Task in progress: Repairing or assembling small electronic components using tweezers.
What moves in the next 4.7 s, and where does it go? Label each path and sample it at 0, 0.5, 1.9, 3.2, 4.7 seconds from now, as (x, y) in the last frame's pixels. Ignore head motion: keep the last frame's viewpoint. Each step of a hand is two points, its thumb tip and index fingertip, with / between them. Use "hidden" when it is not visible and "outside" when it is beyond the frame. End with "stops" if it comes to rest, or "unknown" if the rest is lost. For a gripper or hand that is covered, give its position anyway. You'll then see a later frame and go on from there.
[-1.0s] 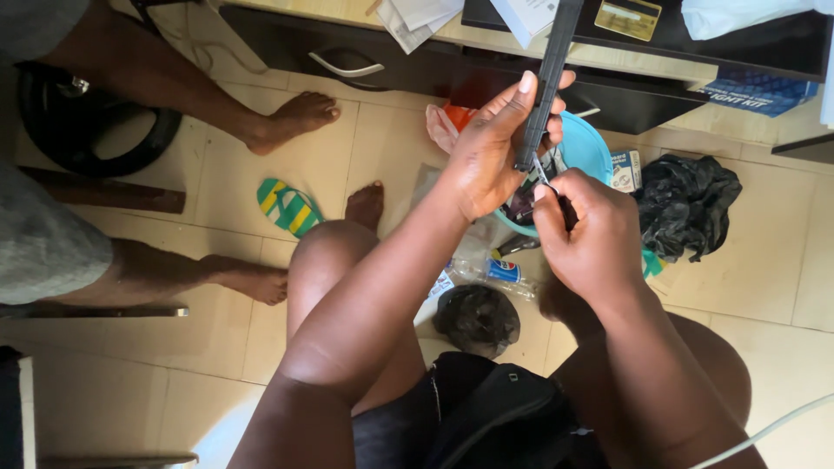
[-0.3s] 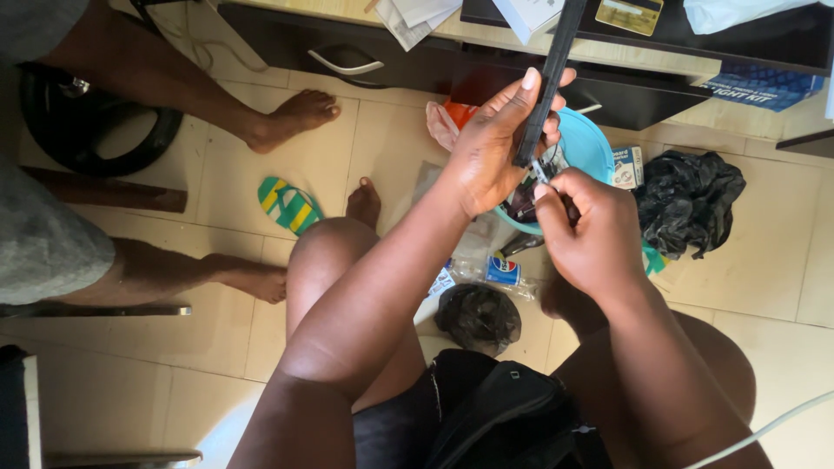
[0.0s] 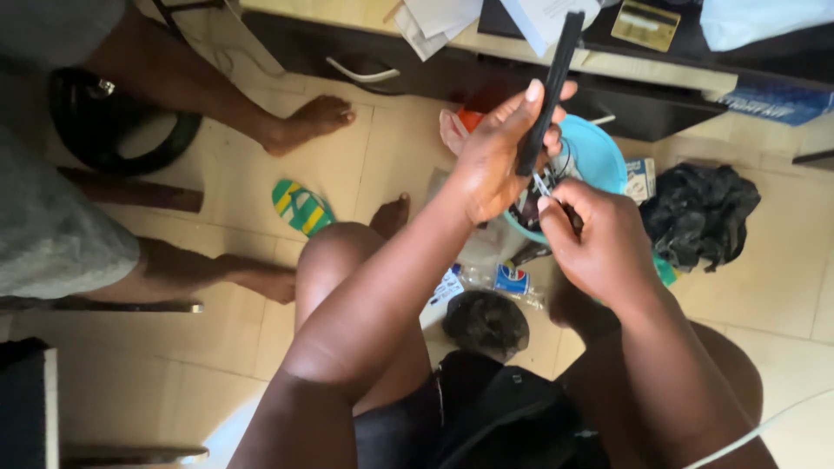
long flat black plastic piece: (550, 94) (531, 100) (538, 101) (541, 97) (540, 86)
small black-handled metal pliers: (554, 199) (538, 203) (580, 190) (550, 196) (769, 110)
left hand: (530, 92)/(568, 94) (510, 99)/(547, 95) (517, 96)/(556, 96) (526, 97)/(555, 93) (508, 76)/(564, 85)
right hand: (542, 208)/(550, 212) (525, 208)/(536, 210) (566, 186)/(574, 199) (536, 198)/(551, 203) (718, 142)/(744, 113)

